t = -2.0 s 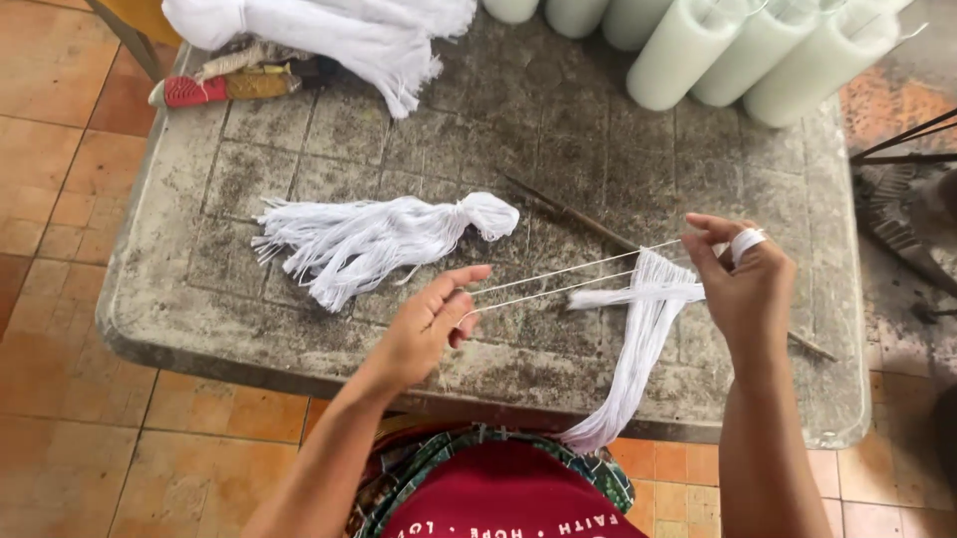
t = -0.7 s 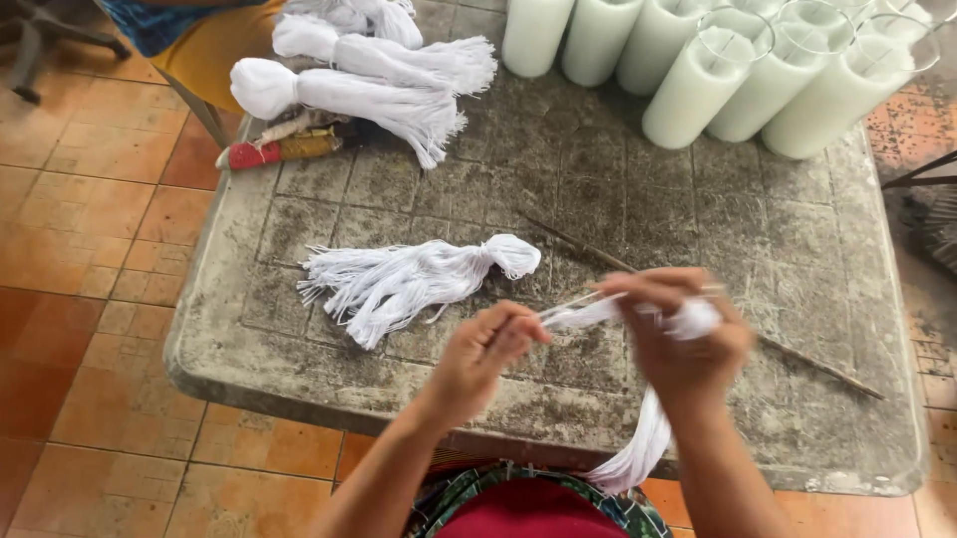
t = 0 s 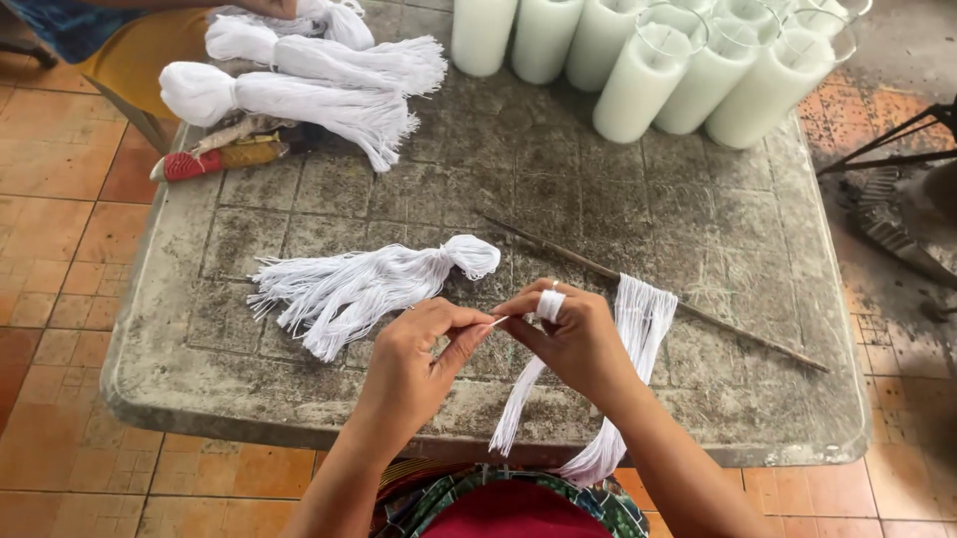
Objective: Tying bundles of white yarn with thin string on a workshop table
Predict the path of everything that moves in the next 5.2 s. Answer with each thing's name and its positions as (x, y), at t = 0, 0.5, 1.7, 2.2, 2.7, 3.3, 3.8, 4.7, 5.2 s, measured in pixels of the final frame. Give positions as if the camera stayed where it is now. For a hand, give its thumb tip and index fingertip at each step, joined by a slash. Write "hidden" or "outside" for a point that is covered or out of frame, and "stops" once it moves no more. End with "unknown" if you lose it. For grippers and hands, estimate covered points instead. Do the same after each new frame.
small hank of white strings: (535, 359) (577, 336) (541, 349) (530, 357) (536, 338) (550, 332) (593, 341) (492, 268) (543, 318)
thin white string: (498, 320) (482, 361) (530, 318) (514, 328) (507, 302) (542, 326) hidden hidden hidden
left hand: (487, 334)/(489, 323) (513, 358)/(516, 347) (523, 328)/(520, 324) (493, 318)/(498, 327) (511, 323)/(513, 331) (547, 353)/(531, 336) (545, 362)/(552, 378) (425, 265)/(431, 259) (423, 270)/(432, 259)
right hand: (498, 325)/(495, 315) (528, 369)/(522, 356) (543, 326)/(536, 332) (543, 323)/(530, 335) (520, 332)/(514, 316) (585, 305)/(552, 307) (642, 295)/(614, 279) (459, 293)/(469, 286) (439, 276)/(455, 259)

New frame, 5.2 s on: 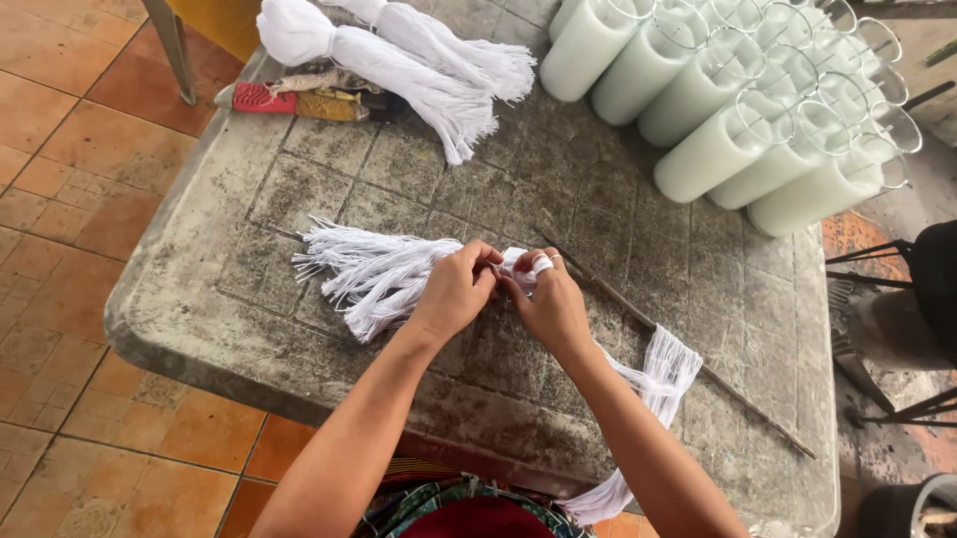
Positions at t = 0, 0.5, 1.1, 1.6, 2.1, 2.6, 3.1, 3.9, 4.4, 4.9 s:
small hank of white strings: (598, 350) (561, 269) (622, 319) (679, 424) (691, 395) (632, 375) (619, 370) (678, 369) (672, 360) (664, 368)
thin white string: hidden hidden (546, 303) (613, 449) (603, 349) (530, 345) (506, 343) (565, 338) (611, 370) (620, 391)
left hand: (491, 274)/(501, 265) (489, 276)/(497, 275) (497, 275)/(502, 279) (541, 291)/(546, 287) (535, 364)/(546, 349) (487, 330)/(486, 324) (482, 341)/(473, 339) (502, 337)/(490, 339) (609, 343)/(610, 315) (632, 369)/(621, 371)
right hand: (503, 284)/(521, 271) (521, 272)/(526, 275) (582, 336)/(574, 333) (636, 439)/(655, 438) (689, 333)/(692, 328) (526, 369)/(530, 342) (511, 347)/(514, 341) (684, 307)/(678, 311) (616, 376)/(617, 378) (608, 382)/(608, 383)

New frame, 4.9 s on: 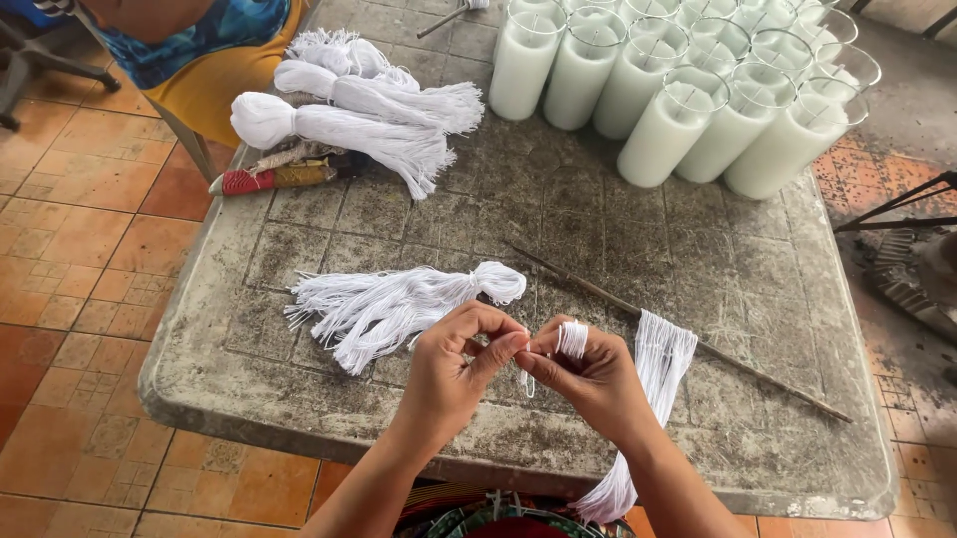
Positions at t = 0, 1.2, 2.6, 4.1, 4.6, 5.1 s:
small hank of white strings: (573, 339) (646, 316) (587, 339) (553, 370) (587, 374) (554, 351)
thin white string: (528, 366) (523, 329) (545, 349) (539, 347) (526, 354) (552, 337)
left hand: (524, 342)/(521, 347) (441, 339)/(440, 336) (541, 377)/(528, 378) (525, 354)/(521, 365) (533, 396)/(522, 406) (565, 374)/(545, 359)
right hand: (522, 361)/(524, 362) (594, 331)/(608, 319) (549, 349)/(551, 345) (554, 348)/(541, 330) (538, 363)/(547, 341) (571, 329)/(555, 325)

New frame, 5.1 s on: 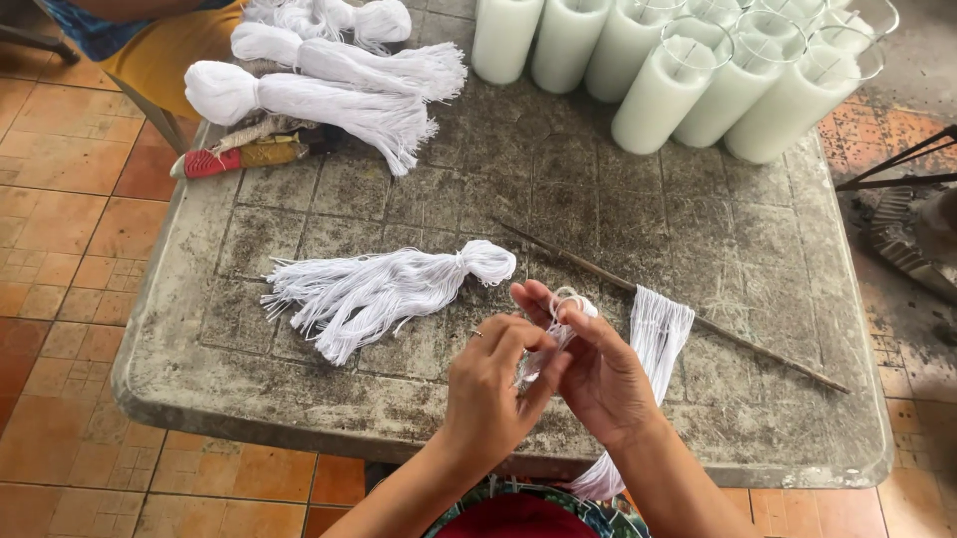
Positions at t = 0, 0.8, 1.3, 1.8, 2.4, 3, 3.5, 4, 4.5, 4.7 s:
small hank of white strings: (553, 336) (575, 332) (601, 338) (594, 287) (522, 314) (520, 316) (529, 315) (615, 373) (624, 349) (671, 366)
thin white string: hidden hidden hidden hidden hidden hidden hidden (515, 317) (580, 305) (572, 323)
left hand: (565, 360)/(543, 345) (515, 341)/(511, 335) (564, 358)/(567, 347) (465, 258)/(458, 247) (451, 248)/(449, 252) (454, 244)/(452, 252) (461, 254)/(456, 256) (472, 272)/(475, 266) (539, 338)/(560, 304) (468, 363)/(485, 346)
right hand: (571, 312)/(553, 309) (619, 296)/(600, 310) (645, 311)/(612, 315) (592, 259)/(578, 290) (476, 266)/(480, 257) (473, 265)/(477, 249) (495, 259)/(501, 256) (685, 425)/(702, 434) (612, 299)/(615, 295) (669, 289)/(678, 287)

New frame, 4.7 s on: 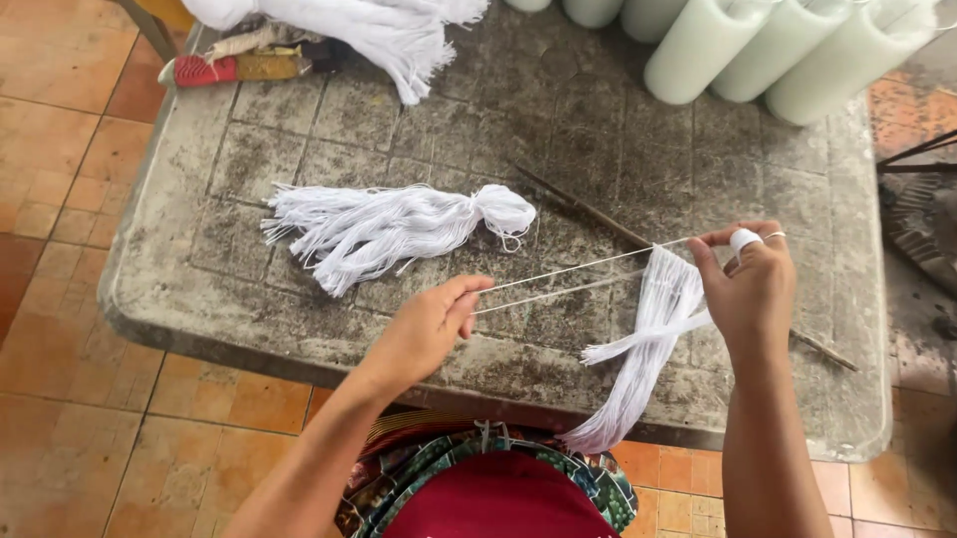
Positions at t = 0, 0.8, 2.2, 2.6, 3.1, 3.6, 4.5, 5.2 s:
small hank of white strings: (680, 326) (597, 300) (614, 270) (639, 294) (556, 244) (579, 279) (578, 296) (561, 310)
thin white string: (583, 272) (480, 302) (536, 244) (522, 246) (493, 272) (461, 315) (551, 267) (538, 277)
left hand: (471, 304)/(490, 289) (471, 304)/(456, 301) (468, 284)/(488, 290) (434, 262)/(424, 266) (484, 304)/(491, 307) (509, 284)/(517, 265) (550, 274)/(551, 261) (519, 270)/(510, 265)
right hand: (689, 245)/(699, 244) (478, 316)/(475, 298) (603, 208)/(609, 218) (614, 228)/(624, 231) (492, 266)/(487, 255) (541, 292)/(542, 278) (563, 270)/(556, 279) (561, 268)/(550, 282)

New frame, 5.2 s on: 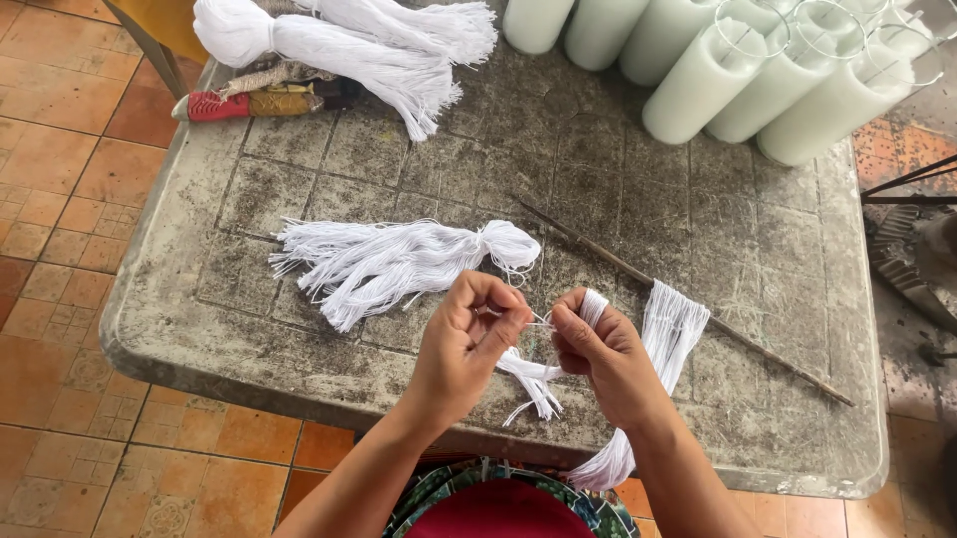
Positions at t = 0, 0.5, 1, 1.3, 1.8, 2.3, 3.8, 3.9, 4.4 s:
small hank of white strings: (561, 351) (569, 354) (559, 333) (584, 345) (578, 325) (593, 340) (626, 323) (642, 321) (609, 326)
thin white string: (538, 320) (531, 313) (531, 332) (540, 338) (566, 322) hidden hidden hidden hidden
thin white string: hidden hidden hidden hidden hidden hidden (581, 293) (575, 295) (497, 322)
left hand: (520, 315)/(512, 309) (512, 317)/(504, 300) (525, 336)/(516, 326) (531, 356)/(515, 342) (571, 342)/(553, 337) (555, 332)/(562, 317) (523, 326)/(548, 307) (487, 333)/(508, 322) (447, 326)/(441, 322)
right hand: (560, 310)/(549, 323) (549, 319)/(546, 317) (534, 344)/(540, 341) (536, 329)/(545, 320) (608, 292)/(597, 315) (646, 291)/(628, 296) (616, 276)/(624, 260) (652, 261)/(659, 259) (504, 337)/(507, 319)

